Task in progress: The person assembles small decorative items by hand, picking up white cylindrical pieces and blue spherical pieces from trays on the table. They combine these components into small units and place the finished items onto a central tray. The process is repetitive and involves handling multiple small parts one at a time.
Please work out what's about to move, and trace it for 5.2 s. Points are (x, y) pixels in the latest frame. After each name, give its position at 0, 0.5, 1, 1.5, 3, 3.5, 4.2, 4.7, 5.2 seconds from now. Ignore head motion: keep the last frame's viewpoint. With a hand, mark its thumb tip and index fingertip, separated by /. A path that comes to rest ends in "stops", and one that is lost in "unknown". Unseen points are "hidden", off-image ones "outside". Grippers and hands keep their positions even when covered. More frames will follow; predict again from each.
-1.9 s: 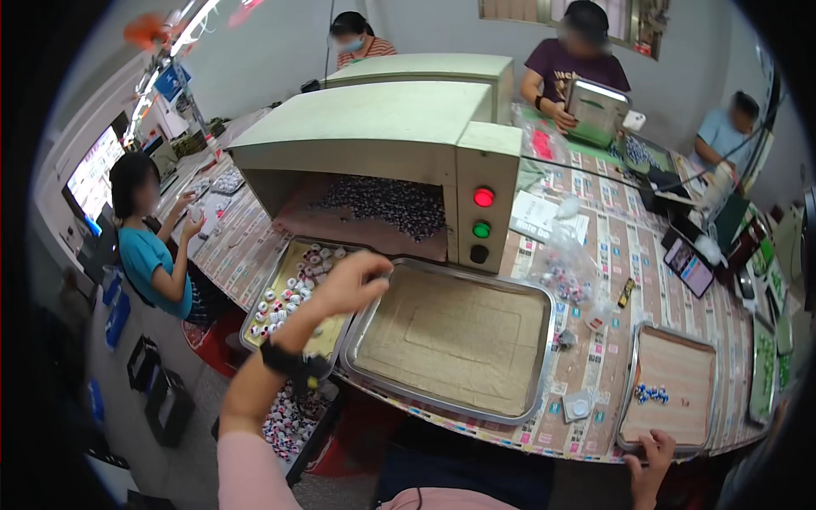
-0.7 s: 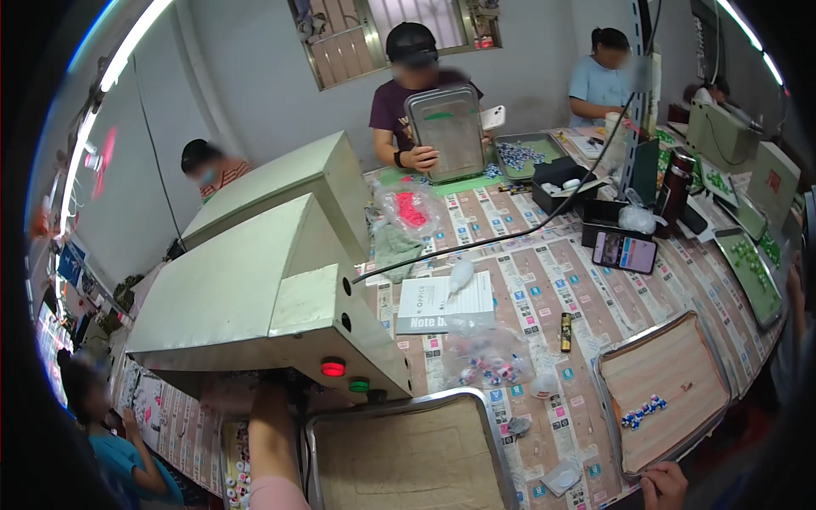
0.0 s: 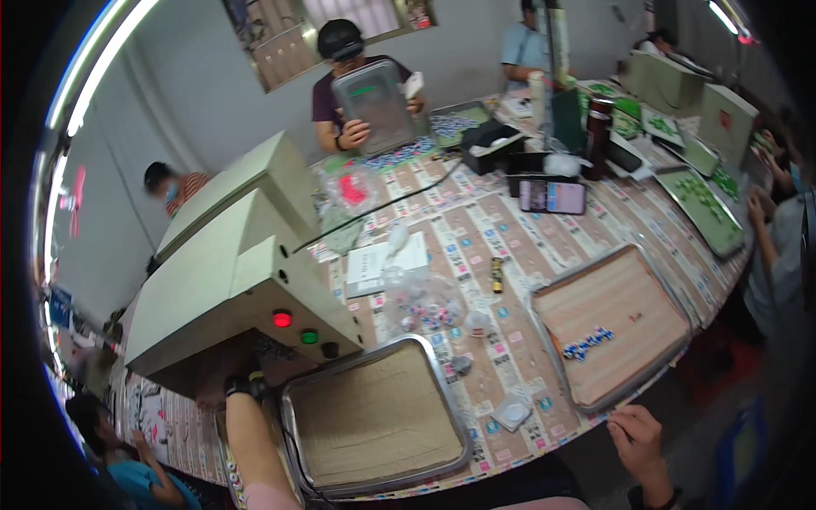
handful of blue toy bodies: hidden (316, 418) (574, 334) (596, 350) (585, 358) stops
white and pink toy head: hidden hidden hidden hidden hidden hidden (342, 466) (466, 452) (483, 464)
small blue toy body: hidden hidden hidden hidden hidden hidden hidden (591, 372) (557, 410)
left hand: (250, 345)/(250, 352) (302, 391)/(327, 403) (591, 330)/(585, 330) (606, 350)/(601, 337) (292, 464)/(272, 445) (266, 465)/(257, 453) (327, 466)/(341, 445) (447, 452)/(465, 438) (473, 467)/(479, 449)
right hand: (608, 432)/(614, 421) (614, 439)/(617, 431) (626, 455)/(625, 451) (630, 451)/(631, 445) (611, 375)/(610, 362) (598, 382)/(598, 374) (591, 388)/(585, 380) (593, 377)/(593, 364) (560, 416)/(556, 401)

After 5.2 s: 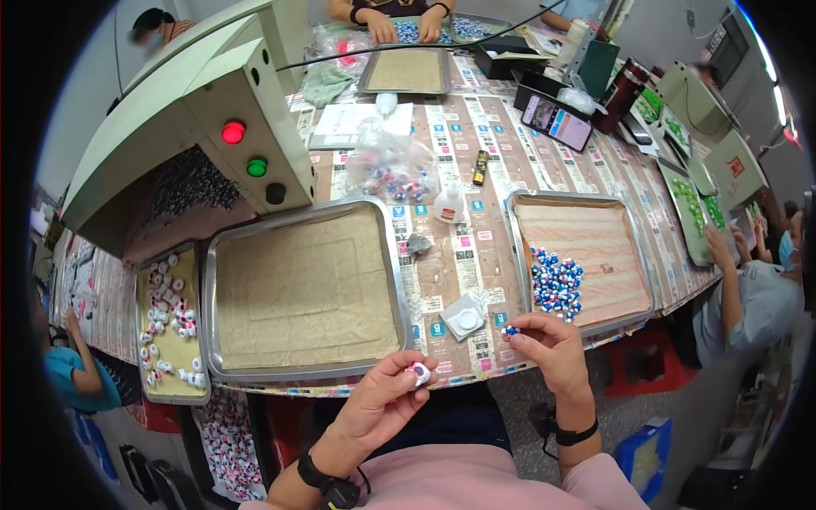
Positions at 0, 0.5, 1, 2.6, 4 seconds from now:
white and pink toy head: (420, 374) (432, 377) (436, 372) (417, 377) (337, 327)
white and pink toy head: hidden hidden hidden (393, 381) (433, 373)
small blue toy body: (511, 331) (470, 324) (465, 323) (433, 379) (347, 332)
left hand: (409, 374)/(418, 353) (416, 378)/(433, 357) (424, 376)/(439, 356) (416, 384)/(419, 367) (421, 371)/(441, 351)
right hand: (514, 339)/(512, 321) (484, 326)/(482, 314) (481, 324)/(476, 314) (466, 384)/(461, 367) (493, 326)/(491, 312)

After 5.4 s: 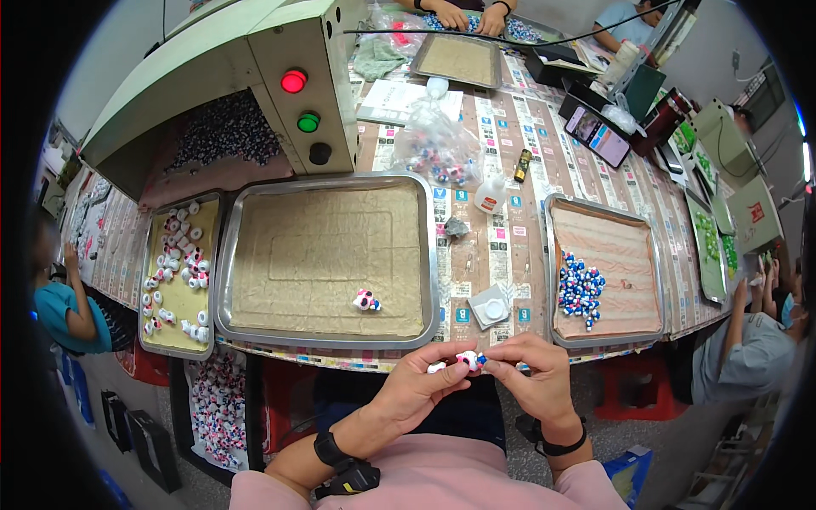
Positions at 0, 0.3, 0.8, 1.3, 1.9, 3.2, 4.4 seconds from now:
white and pink toy head: (467, 361) (468, 364) (459, 360) (380, 316) (383, 322) stops
white and pink toy head: (436, 368) (437, 369) (416, 367) (421, 361) (427, 352) (447, 362) (456, 376)
small blue toy body: (481, 361) (481, 364) (474, 364) (392, 320) stops
small blue toy body: hidden hidden hidden hidden (535, 330) (497, 315) (469, 379)
left hand: (461, 366)/(471, 344) (465, 371)/(472, 348) (449, 367)/(455, 347) (378, 324)/(375, 305) (434, 368)/(441, 340) (440, 363)/(456, 348) (452, 381)/(459, 359)
right hand: (490, 364)/(486, 351) (486, 369)/(486, 355) (483, 372)/(480, 354) (567, 319)/(570, 307) (538, 338)/(541, 328) (505, 322)/(503, 313) (481, 384)/(476, 368)

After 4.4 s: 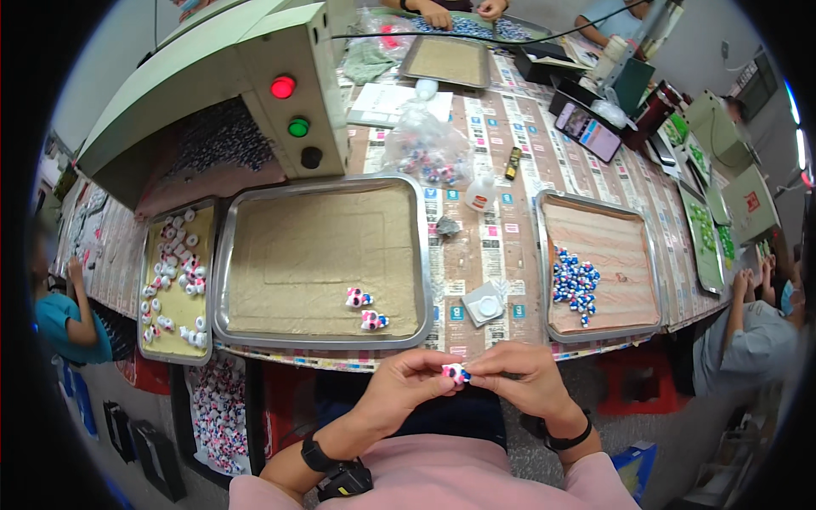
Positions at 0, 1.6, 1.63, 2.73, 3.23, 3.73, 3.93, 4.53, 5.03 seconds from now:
white and pink toy head: (453, 374) (327, 299) stops
white and pink toy head: hidden hidden hidden (224, 310) (409, 349) (427, 365) (434, 370) (446, 374) (451, 373)
white and pink toy head: hidden hidden hidden (234, 347) (412, 381) (424, 384) (423, 385) hidden hidden
small blue toy body: (465, 376) (339, 304) stops
small blue toy body: hidden (533, 325) (533, 326) (521, 329) (499, 312) (494, 308) (495, 310) (467, 368) (465, 372)
left hand: (448, 379)/(455, 357) (209, 341)/(208, 319) (209, 340)/(208, 320) (221, 309)/(227, 289) (395, 341)/(425, 331) (406, 355)/(438, 349) (414, 357)/(444, 350) (429, 370)/(452, 356) (435, 371)/(456, 356)
right hand: (477, 381)/(472, 365) (530, 334)/(534, 319) (530, 335)/(533, 319) (521, 339)/(522, 322) (503, 321)/(503, 307) (498, 310)/(496, 299) (499, 314)/(498, 303) (475, 377)/(473, 360) (469, 381)/(468, 364)

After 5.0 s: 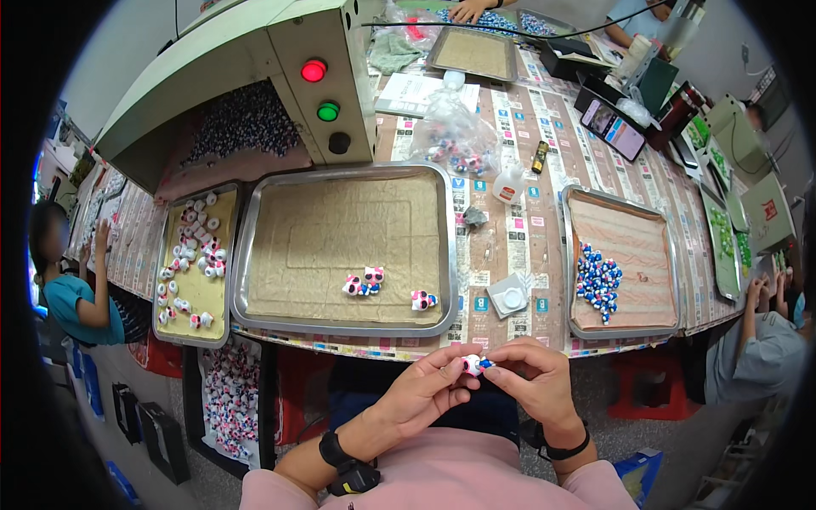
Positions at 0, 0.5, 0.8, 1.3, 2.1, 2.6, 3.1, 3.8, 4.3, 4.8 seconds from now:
white and pink toy head: (472, 365) (472, 370) (457, 366) (385, 304) stops
white and pink toy head: hidden hidden hidden hidden (457, 365) (465, 368) (467, 364) (473, 363) (472, 371) (399, 292)
small blue toy body: (486, 363) (483, 371) (468, 370) (395, 306) stops
small blue toy body: hidden hidden hidden hidden (585, 307) (524, 302) (518, 301) (487, 363) (483, 369) (443, 326)
left hand: (456, 362)/(478, 347) (462, 367)/(478, 353) (449, 359)/(459, 347) (373, 308)/(383, 301) (442, 355)/(472, 350) (456, 372)/(474, 353) (459, 369)/(475, 348) (468, 372)/(475, 349) (467, 379)/(472, 353) (399, 298)/(396, 277)
right hand: (490, 373)/(489, 356) (485, 382)/(489, 367) (479, 378)/(480, 362) (604, 314)/(605, 301) (582, 315)/(582, 302) (528, 311)/(529, 297) (521, 310)/(523, 298) (492, 371)/(494, 356) (485, 379)/(486, 360) (495, 363)/(495, 347)

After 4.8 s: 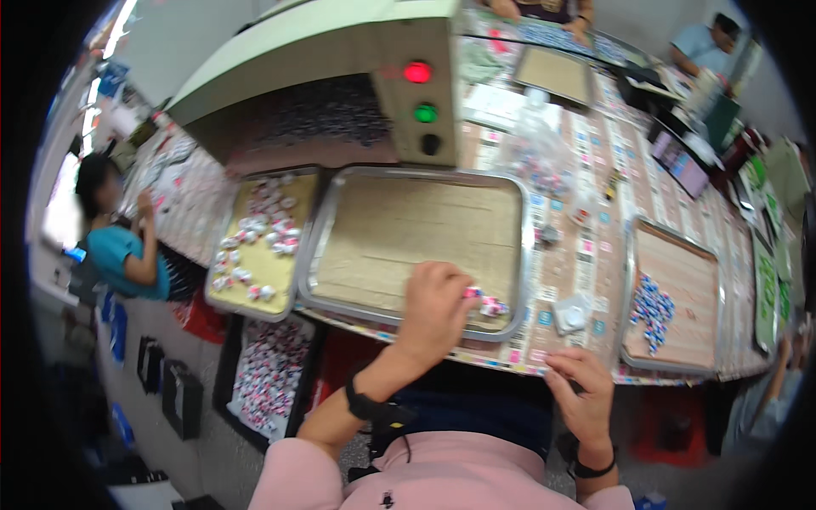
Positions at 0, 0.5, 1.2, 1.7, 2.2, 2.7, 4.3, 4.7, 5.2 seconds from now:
handful of white toy heads: hidden (284, 238) (277, 234) (240, 254) (355, 296) (505, 385) (499, 370) stops
small blue toy body: (507, 333) (477, 285) stops
small blue toy body: hidden hidden hidden hidden hidden hidden (565, 347) (547, 367) (543, 375)
left hand: (469, 301)/(470, 280) (289, 255)/(272, 217) (286, 234)/(282, 223) (234, 240)/(246, 232) (340, 268)/(367, 265) (517, 364)/(537, 355) (520, 368)/(526, 353) (525, 371)/(529, 356) (527, 382)/(527, 367)
right hand: (547, 376)/(551, 360) (557, 374)/(558, 363) (560, 376)/(559, 367) (580, 372)/(582, 362) (641, 335)/(645, 324) (637, 329)/(639, 319) (571, 357)/(573, 340) (553, 375)/(553, 357) (549, 382)/(549, 366)

